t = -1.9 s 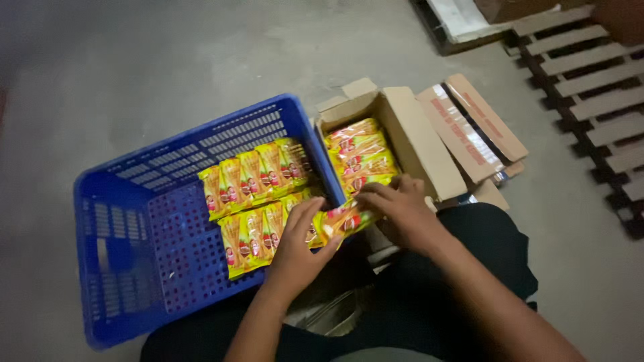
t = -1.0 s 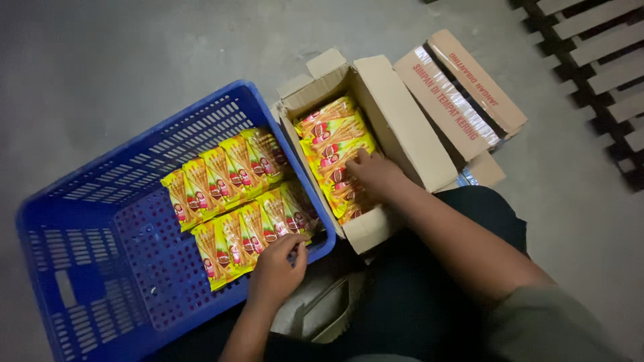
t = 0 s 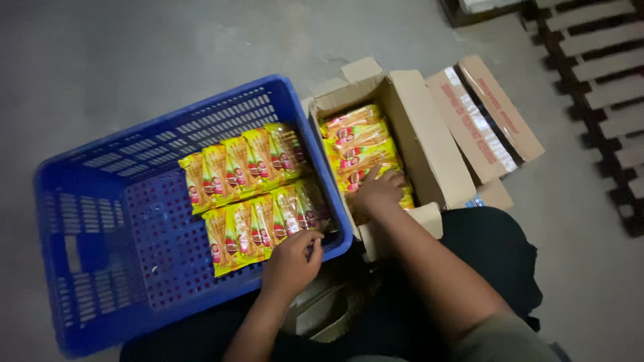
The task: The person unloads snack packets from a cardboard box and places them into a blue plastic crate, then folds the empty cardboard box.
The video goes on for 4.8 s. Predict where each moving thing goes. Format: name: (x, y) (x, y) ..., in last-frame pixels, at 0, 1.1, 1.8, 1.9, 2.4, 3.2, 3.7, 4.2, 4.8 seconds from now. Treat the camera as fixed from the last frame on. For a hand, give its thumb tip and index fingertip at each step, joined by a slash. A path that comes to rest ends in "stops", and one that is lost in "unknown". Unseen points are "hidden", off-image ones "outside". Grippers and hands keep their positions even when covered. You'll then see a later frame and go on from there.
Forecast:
yellow snack packet: (219, 242) (222, 242) (219, 241) (209, 241) (220, 247) (377, 197) (377, 210) (371, 201) (373, 204)
left hand: (318, 242)/(324, 238) (222, 244)/(224, 240) (217, 256)/(209, 247) (209, 255)/(200, 247) (206, 264)/(208, 252) (292, 251)/(290, 247) (282, 242)/(285, 246) (285, 241)/(286, 250) (284, 241)/(280, 255)
right hand: (344, 194)/(381, 164) (296, 218)/(288, 213) (291, 209)/(289, 205) (292, 211)/(289, 204) (275, 252)/(238, 224) (403, 197)/(397, 183) (395, 217)/(393, 209) (378, 216)/(358, 195) (361, 212)/(360, 218)

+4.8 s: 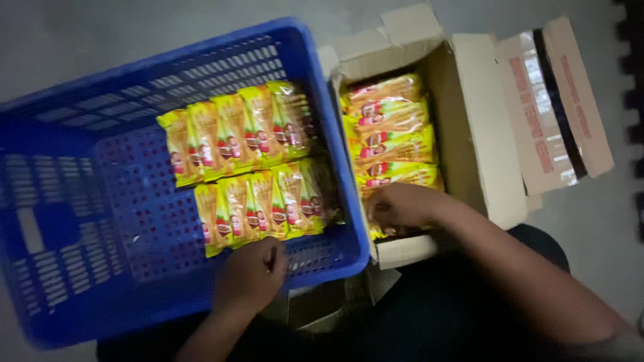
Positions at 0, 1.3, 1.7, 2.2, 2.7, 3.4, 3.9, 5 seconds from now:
yellow snack packet: (395, 216) (409, 226) stops
yellow snack packet: (180, 148) (180, 146) (175, 147) (195, 215) (347, 304) (399, 107) (380, 100) (387, 97)
left hand: (283, 250)/(276, 266) (200, 157)/(173, 147) (187, 161)/(175, 157) (187, 229)/(186, 219) (342, 308)/(345, 276) (335, 262)/(328, 270) (335, 256)/(324, 264) (319, 238)/(311, 246)
right hand: (378, 220)/(375, 226) (328, 161)/(346, 138) (326, 161)/(341, 134) (309, 197)/(307, 156) (391, 303)/(369, 276) (406, 151)/(400, 93) (375, 115)/(409, 73) (338, 135)/(340, 126)

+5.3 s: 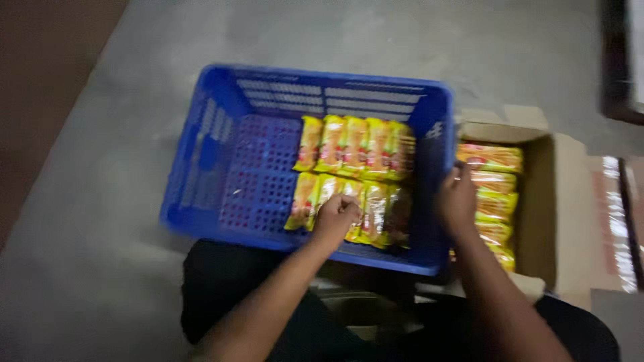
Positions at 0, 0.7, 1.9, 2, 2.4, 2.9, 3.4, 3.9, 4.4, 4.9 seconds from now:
yellow snack packet: (302, 201) (305, 201) (384, 233) (402, 253) (453, 273) (514, 187) (494, 181) (489, 178) (497, 184) (497, 184)
left hand: (354, 205)/(357, 206) (308, 208)/(305, 205) (372, 250)/(367, 225) (393, 271)/(389, 244) (432, 271)/(424, 243) (397, 253)/(395, 252) (394, 249)/(395, 249) (396, 249)/(393, 251) (396, 250)/(392, 251) (354, 224)/(358, 215)
right hand: (455, 171)/(454, 163) (456, 171)/(455, 173) (421, 259)/(410, 207) (434, 287)/(417, 231) (476, 295)/(483, 258) (547, 224)/(535, 184) (482, 188)/(527, 169) (453, 177)/(511, 170) (454, 175)/(457, 172) (450, 179)/(459, 168)

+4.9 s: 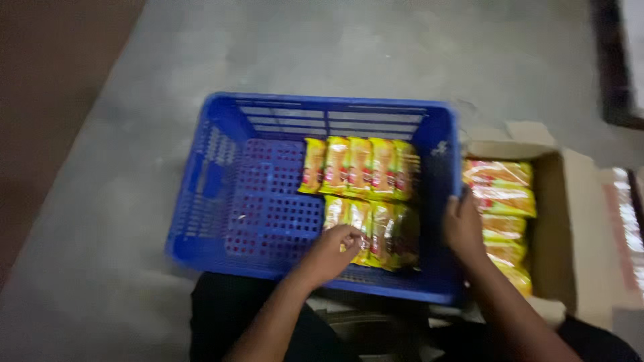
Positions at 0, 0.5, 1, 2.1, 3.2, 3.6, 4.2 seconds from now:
yellow snack packet: (313, 166) (315, 156) (316, 162) (364, 229) (510, 233) (501, 232) (498, 231)
left hand: (361, 246)/(363, 235) (315, 162)/(311, 152) (322, 183)/(310, 165) (357, 261)/(350, 239) (419, 282)/(409, 266) (420, 282)/(413, 268) (414, 276)/(407, 266)
right hand: (454, 195)/(462, 183) (456, 194)/(459, 187) (454, 191)/(456, 185) (438, 236)/(434, 211) (522, 250)/(518, 229) (484, 249)/(531, 223) (469, 232)/(522, 224)

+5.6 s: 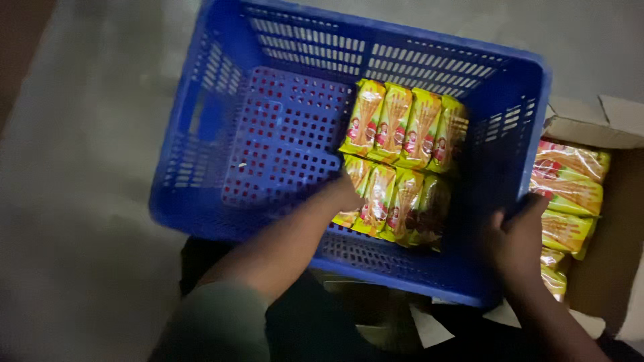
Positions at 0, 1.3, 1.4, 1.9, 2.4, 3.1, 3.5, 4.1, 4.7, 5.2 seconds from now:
yellow snack packet: (351, 191) (359, 187) (370, 202) (470, 291) (607, 288) (552, 258) (543, 252) (564, 265) stops
left hand: (369, 202)/(341, 163) (339, 202)/(343, 187) (343, 217)/(354, 202) (436, 301)/(464, 283) (447, 279)/(455, 264) (433, 257)/(432, 260) (438, 259)/(436, 262) (423, 252)/(423, 249) (363, 147)/(362, 141) (372, 135)/(367, 110)
right hand: (502, 213)/(520, 204) (508, 210)/(526, 196) (508, 213)/(526, 199) (485, 329)/(511, 268) (618, 325)/outside (523, 265)/(598, 254) (504, 242)/(570, 242) (523, 231)/(533, 216) (486, 220)/(518, 211) (484, 215)/(519, 203)

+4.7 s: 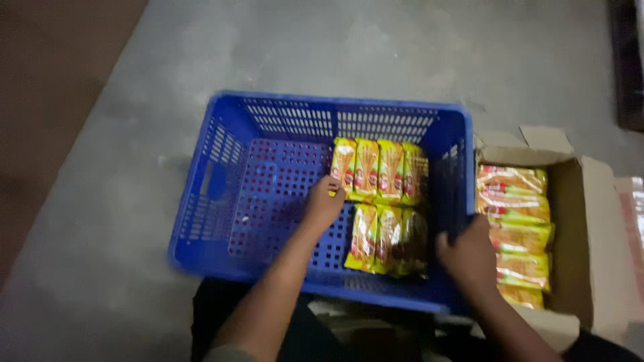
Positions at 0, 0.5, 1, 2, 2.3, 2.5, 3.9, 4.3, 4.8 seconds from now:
yellow snack packet: (342, 166) (345, 163) (338, 164) (429, 313) (504, 302) (543, 287) (507, 285) (495, 283) (505, 299)
left hand: (341, 190)/(340, 185) (351, 181)/(343, 161) (337, 179)/(331, 157) (425, 316)/(441, 278) (457, 308)/(458, 275) (463, 319)/(477, 303) (481, 338)/(502, 323) (477, 332)/(494, 327) (438, 296)/(451, 291)
right hand: (445, 235)/(470, 225) (445, 232)/(472, 218) (442, 230)/(468, 220) (468, 334)/(460, 294) (542, 336)/(540, 300) (565, 317)/(582, 300) (512, 300)/(512, 279) (487, 302)/(487, 298) (504, 280)/(505, 279)

